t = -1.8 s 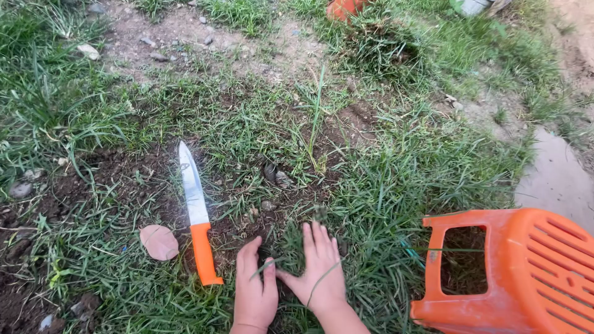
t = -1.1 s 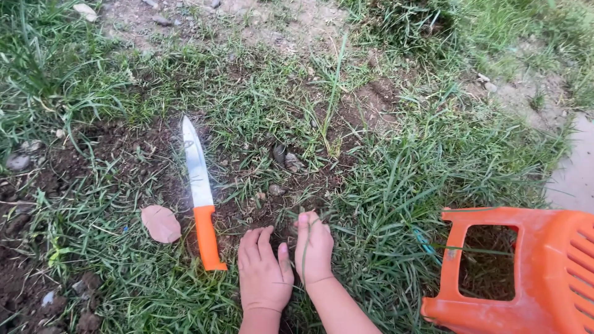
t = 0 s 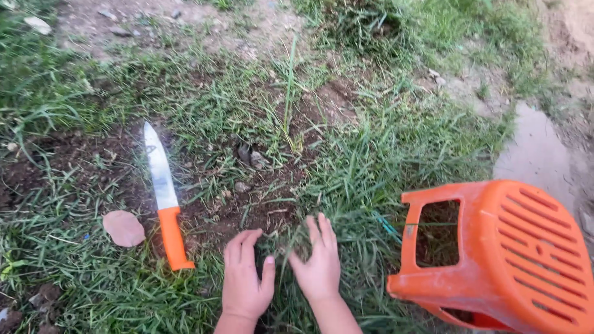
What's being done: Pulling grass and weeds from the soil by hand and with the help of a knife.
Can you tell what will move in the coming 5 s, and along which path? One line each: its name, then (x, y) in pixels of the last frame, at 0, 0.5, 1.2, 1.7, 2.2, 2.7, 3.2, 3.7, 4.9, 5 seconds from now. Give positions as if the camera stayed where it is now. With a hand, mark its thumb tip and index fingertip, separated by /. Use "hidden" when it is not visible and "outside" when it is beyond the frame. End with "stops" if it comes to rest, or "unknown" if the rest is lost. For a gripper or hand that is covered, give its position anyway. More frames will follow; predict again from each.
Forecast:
clump of green grass with roots: (292, 264) (320, 248) (328, 253) (325, 250) (310, 275) (302, 276) (300, 272) (298, 264) (301, 246) (303, 244)
left hand: (270, 260)/(259, 231) (300, 252)/(304, 242) (335, 303)/(339, 248) (327, 250)/(326, 243) (275, 244)/(290, 248) (267, 253)/(288, 254) (275, 245)/(290, 268) (282, 247)/(300, 257) (287, 228)/(303, 243) (285, 228)/(297, 239)
right hand: (292, 251)/(312, 218) (342, 230)/(337, 240) (351, 236)/(338, 228) (328, 252)/(337, 241) (326, 301)/(330, 271) (304, 292)/(306, 260) (299, 287)/(302, 263) (301, 281)/(302, 265) (297, 266)/(295, 252) (299, 262)/(303, 242)

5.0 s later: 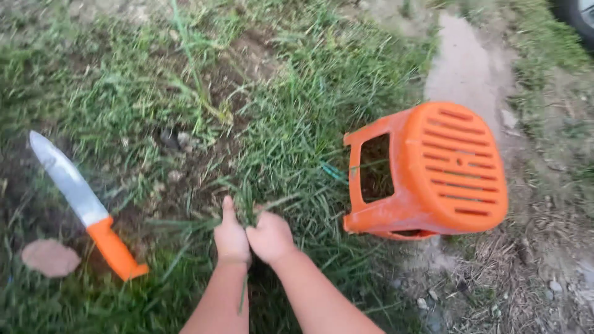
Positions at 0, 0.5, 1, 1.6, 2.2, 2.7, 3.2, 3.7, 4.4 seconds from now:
clump of green grass with roots: (245, 209) (243, 220) (239, 224) (243, 219) (268, 211) (267, 215) (286, 218) (274, 254) (286, 268)
left hand: (224, 198)/(241, 205) (240, 212)/(242, 211) (223, 220)/(242, 218) (232, 227)/(247, 233) (264, 265)/(236, 234) (271, 265)/(236, 234) (269, 272)/(236, 238) (260, 273)/(229, 238) (273, 285)/(275, 273)
right hand: (246, 226)/(246, 207) (247, 228)/(243, 228) (235, 228)/(233, 225) (246, 243)/(247, 231) (274, 211)/(280, 223) (273, 217)/(277, 230) (294, 225)/(294, 239) (276, 279)/(288, 234) (276, 224)/(277, 233)

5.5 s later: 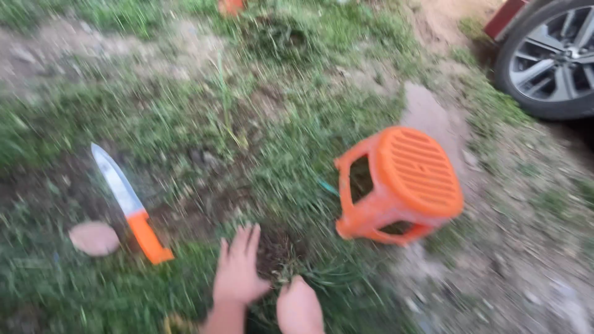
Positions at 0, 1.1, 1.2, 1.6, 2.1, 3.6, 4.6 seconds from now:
clump of green grass with roots: (290, 267) (279, 261) (279, 244) (279, 234) (284, 202) outside (300, 59)
left hand: (281, 276)/(255, 228) (214, 235)/(212, 216) (214, 250)/(211, 230) (209, 252)/(203, 224) (264, 186)/(264, 174) outside (243, 325)/(250, 276)
right hand: (286, 283)/(292, 285) (286, 261)/(294, 258) (291, 229)/(300, 234) (285, 230)/(292, 241) (293, 219)/(303, 199) outside outside/(350, 288)

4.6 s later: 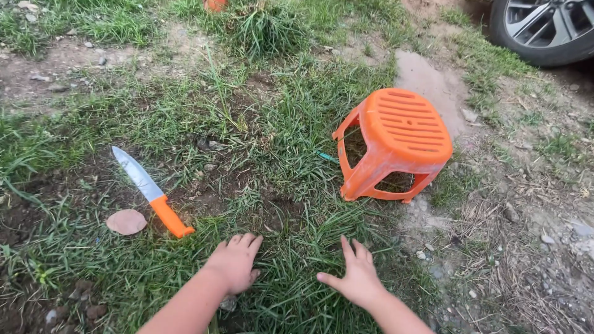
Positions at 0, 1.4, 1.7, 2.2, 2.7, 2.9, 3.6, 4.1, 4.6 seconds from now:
large grass clump with soil-covered roots: (302, 274) (306, 248) (315, 245) (315, 252) (297, 264) (299, 259) (298, 261) (300, 270) (308, 269)
left hand: (257, 273)/(258, 236) (262, 231)/(252, 220) (288, 270)/(285, 221) (274, 246)/(281, 285) (298, 243)/(306, 263) (300, 241)/(304, 245) (297, 253)/(297, 248) (302, 238)/(313, 247) (297, 231)/(303, 247)
right hand: (318, 278)/(346, 236) (327, 220)/(318, 234) (333, 235)/(327, 249) (333, 226)/(325, 244) (292, 256)/(291, 268) (292, 257)/(289, 268) (293, 256)/(294, 278) (294, 267)/(299, 283) (321, 242)/(319, 251)

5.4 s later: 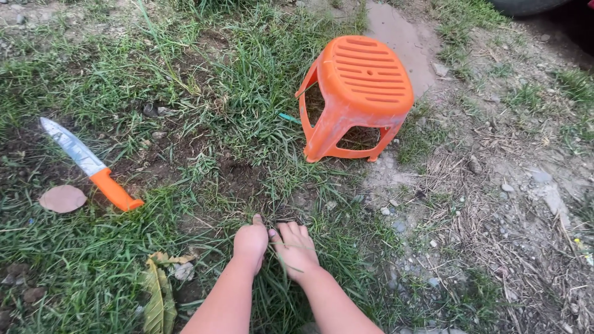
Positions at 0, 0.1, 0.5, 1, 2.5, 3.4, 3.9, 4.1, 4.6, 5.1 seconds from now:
large grass clump with soil-covered roots: (265, 246) (266, 243) (265, 239) (261, 237) (232, 185) (246, 112) (263, 138) (256, 73) (272, 179) (256, 120)
left hand: (255, 214)/(262, 232) (255, 214)/(261, 233) (257, 215)/(262, 237) (254, 227)/(260, 250) (214, 182)/(205, 180) (176, 146)/(175, 128) (180, 155)/(179, 141) (181, 156)/(180, 140) (188, 164)/(192, 145) (182, 155)/(178, 140)
right hand: (271, 234)/(278, 226) (272, 234)/(279, 225) (272, 232)/(278, 226) (272, 232)/(279, 228) (246, 162)/(245, 171) (267, 119)/(275, 108) (283, 123)/(290, 119) (275, 71)/(290, 86) (284, 173)/(293, 173) (277, 118)/(284, 118)

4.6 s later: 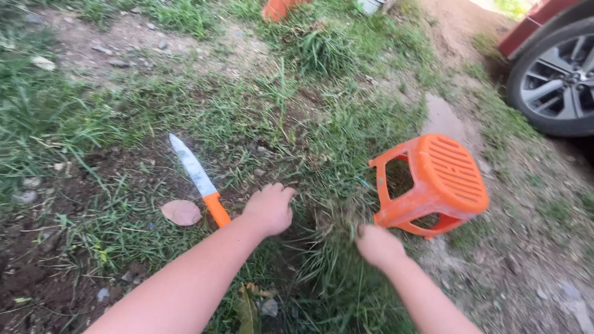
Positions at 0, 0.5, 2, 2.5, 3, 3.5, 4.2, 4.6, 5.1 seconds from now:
large grass clump with soil-covered roots: (342, 237) (355, 188) (338, 225) (331, 242) (337, 241) (321, 201) (310, 196) (316, 187) (363, 62)
left hand: (287, 211)/(290, 193) (286, 203)/(281, 187) (285, 216)/(282, 194) (323, 258)/(308, 206) (352, 251)/(329, 209) (330, 177)/(300, 164) (300, 156)/(304, 167) (304, 160)/(311, 171) (317, 42)/(284, 22)
right hand: (357, 235)/(362, 235) (380, 193)/(379, 191) (368, 241)/(361, 235) (356, 258)/(337, 229) (350, 253)/(341, 223) (352, 183)/(325, 186) (331, 195)/(327, 188) (339, 170)/(320, 175) (421, 86)/(393, 95)

